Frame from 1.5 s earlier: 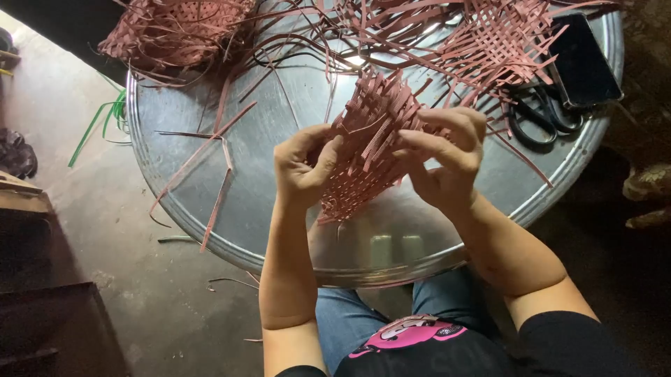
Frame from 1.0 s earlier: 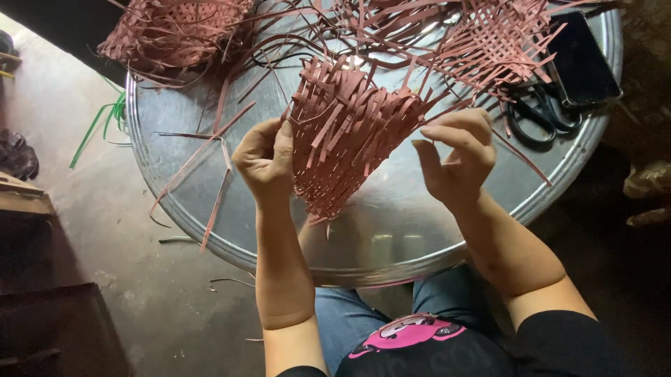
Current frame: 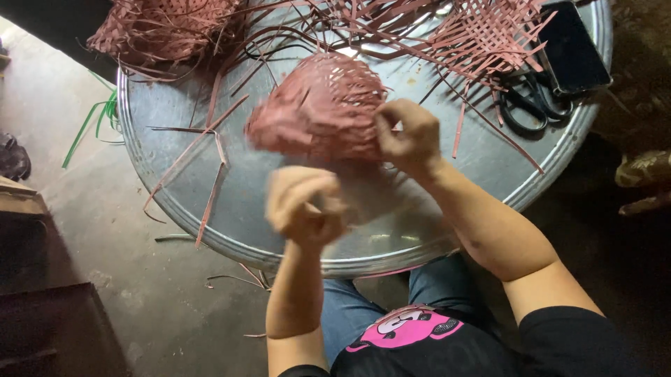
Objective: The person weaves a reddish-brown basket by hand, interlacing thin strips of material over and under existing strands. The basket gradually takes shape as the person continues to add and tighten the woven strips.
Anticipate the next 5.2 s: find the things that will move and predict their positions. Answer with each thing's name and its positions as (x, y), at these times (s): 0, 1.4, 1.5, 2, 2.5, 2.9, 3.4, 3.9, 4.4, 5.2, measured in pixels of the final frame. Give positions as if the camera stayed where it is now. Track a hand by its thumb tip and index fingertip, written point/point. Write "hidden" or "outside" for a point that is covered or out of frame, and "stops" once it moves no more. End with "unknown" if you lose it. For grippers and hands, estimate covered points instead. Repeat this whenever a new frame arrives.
reddish-brown woven basket: (318, 110) (312, 98) (311, 100) (306, 97) (293, 98) (300, 99) (293, 99) (295, 100) (300, 103) (300, 118)
left hand: (340, 197)/(337, 184) (332, 157)/(324, 137) (336, 148)/(320, 115) (337, 139)/(299, 115) (327, 144)/(308, 121) (327, 146)/(311, 128) (317, 144)/(306, 129) (331, 146)/(315, 134) (334, 149)/(321, 141) (335, 154)/(299, 146)
right hand: (375, 115)/(372, 117) (358, 161)/(358, 154) (354, 162)/(352, 158) (352, 165)/(350, 166) (344, 171)/(343, 172) (347, 160)/(351, 164) (343, 160)/(352, 166) (352, 162)/(357, 167) stops

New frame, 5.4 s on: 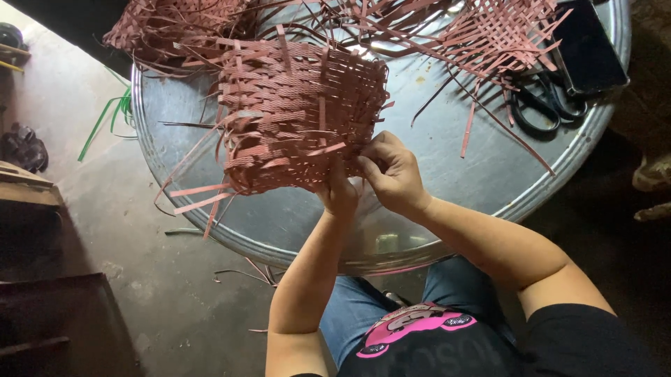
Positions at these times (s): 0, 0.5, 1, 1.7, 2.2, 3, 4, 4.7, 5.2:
reddish-brown woven basket: (302, 115) (304, 118) (306, 122) (293, 114) (298, 113) (293, 104) (305, 103) (319, 102) (328, 104)
left hand: (342, 155)/(323, 146) (344, 160)/(329, 148) (342, 164)/(334, 150) (324, 154)/(303, 146) (339, 153)/(318, 142) (327, 145)/(301, 136) (333, 140)/(321, 137) (342, 145)/(333, 143) (361, 157)/(353, 144)
right hand: (356, 159)/(355, 164) (354, 155)/(357, 163) (357, 160)/(366, 167) (351, 159)/(355, 157) (349, 155)/(364, 147) (366, 151)/(372, 137) (369, 150)/(366, 153) (378, 161)/(377, 167) (381, 159)/(377, 164)

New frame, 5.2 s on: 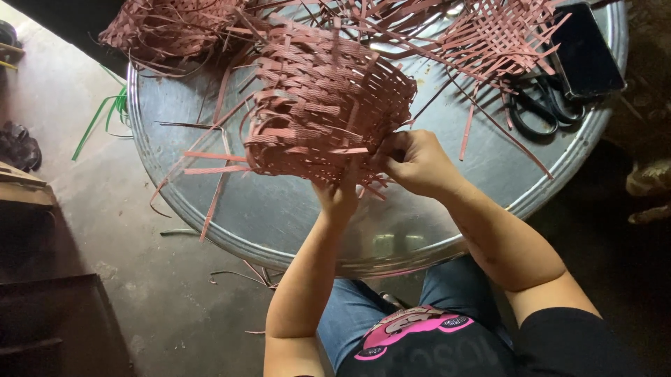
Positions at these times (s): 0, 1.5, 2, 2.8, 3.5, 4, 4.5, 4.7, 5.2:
reddish-brown woven basket: (327, 105) (303, 104) (307, 100) (315, 99) (317, 98) (307, 101) (316, 105) stops
left hand: (360, 158)/(352, 145) (330, 157)/(322, 139) (331, 146)/(317, 128) (354, 142)/(339, 133) (350, 148)/(340, 142) (338, 144)/(327, 140) (357, 154)/(337, 149) (352, 153)/(305, 142) (357, 155)/(313, 138)
right hand: (380, 160)/(376, 165) (367, 155)/(410, 80) (376, 157)/(384, 138) (366, 159)/(372, 151) (363, 154)/(361, 158) (365, 154)/(361, 154) (370, 153)/(364, 155) (375, 155)/(371, 160) (375, 153)/(370, 161)

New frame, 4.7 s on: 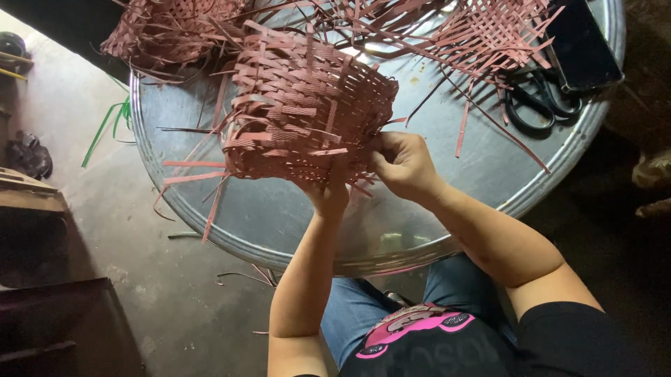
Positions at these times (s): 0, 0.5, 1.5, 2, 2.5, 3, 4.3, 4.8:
reddish-brown woven basket: (309, 107) (313, 108) (308, 119) (320, 127) (298, 106) (322, 97) (310, 99) (328, 94)
left hand: (346, 151)/(298, 142) (352, 153)/(307, 137) (349, 164)/(337, 156) (373, 168)/(362, 152) (349, 158)/(342, 148) (350, 162)/(343, 137) (337, 144)/(313, 119) (364, 155)/(321, 123)
right hand: (370, 153)/(365, 158) (369, 151)/(364, 159) (364, 141)/(366, 143) (378, 140)/(373, 143) (370, 152)/(407, 130) (372, 144)/(399, 69) (363, 135)/(364, 114) (373, 144)/(369, 115)

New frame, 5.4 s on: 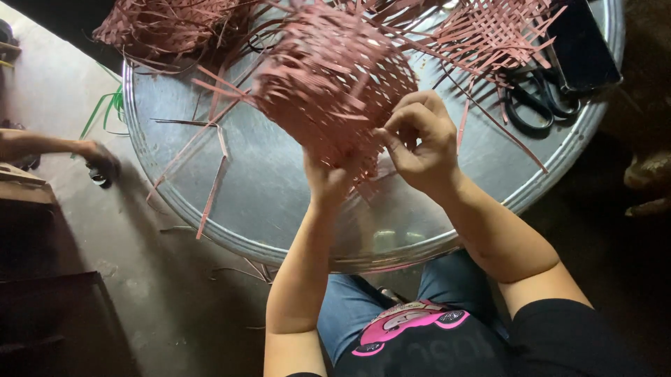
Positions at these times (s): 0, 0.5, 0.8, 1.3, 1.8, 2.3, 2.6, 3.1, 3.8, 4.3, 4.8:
reddish-brown woven basket: (333, 86) (320, 87) (319, 87) (305, 91) (322, 84) (296, 87) (288, 87) (290, 90) (292, 94) (299, 91) (299, 91)
left hand: (359, 146)/(333, 128) (351, 145)/(329, 124) (351, 146)/(329, 123) (339, 138)/(318, 118) (352, 146)/(328, 126) (339, 137)/(312, 125) (331, 132)/(302, 120) (328, 136)/(302, 124) (327, 142)/(303, 124) (331, 145)/(305, 125) (335, 144)/(310, 128)
right hand: (380, 125)/(388, 129) (372, 135)/(366, 110) (360, 138)/(352, 110) (360, 111)/(340, 105) (364, 135)/(357, 128) (366, 135)/(340, 136) (358, 141)/(338, 148) (348, 141)/(346, 141) (345, 147)/(350, 148) (359, 140)/(365, 150) (362, 134)/(364, 145)

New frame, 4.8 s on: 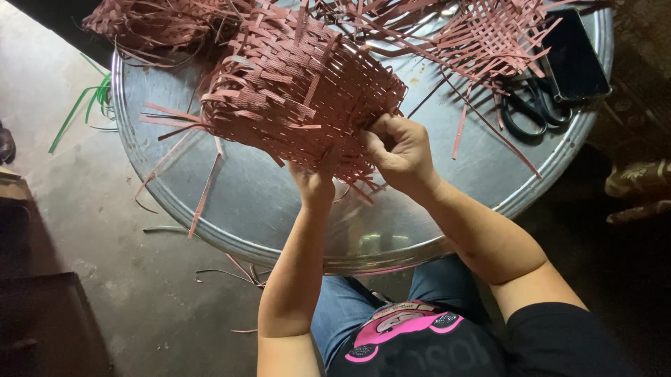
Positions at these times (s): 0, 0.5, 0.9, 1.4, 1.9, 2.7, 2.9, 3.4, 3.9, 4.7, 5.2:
reddish-brown woven basket: (304, 89) (306, 90) (289, 91) (289, 91) (280, 95) (299, 89) (304, 89) (305, 94) (301, 93) (290, 92) (292, 93)
left hand: (338, 144)/(313, 127) (350, 144)/(337, 136) (325, 136)/(300, 125) (332, 142)/(312, 129) (318, 141)/(295, 130) (317, 129)/(303, 113) (319, 134)/(302, 116) (310, 132)/(301, 114) (308, 131)/(299, 118) (311, 135)/(292, 119) (314, 132)/(293, 116)
right hand: (366, 135)/(368, 145) (363, 127)/(364, 137) (364, 128)/(365, 123) (356, 129)/(366, 128) (359, 133)/(372, 127) (373, 120)/(372, 112) (364, 127)/(360, 112) (379, 135)/(362, 114) (363, 137)/(351, 123) (360, 144)/(364, 150) (362, 144)/(364, 148)

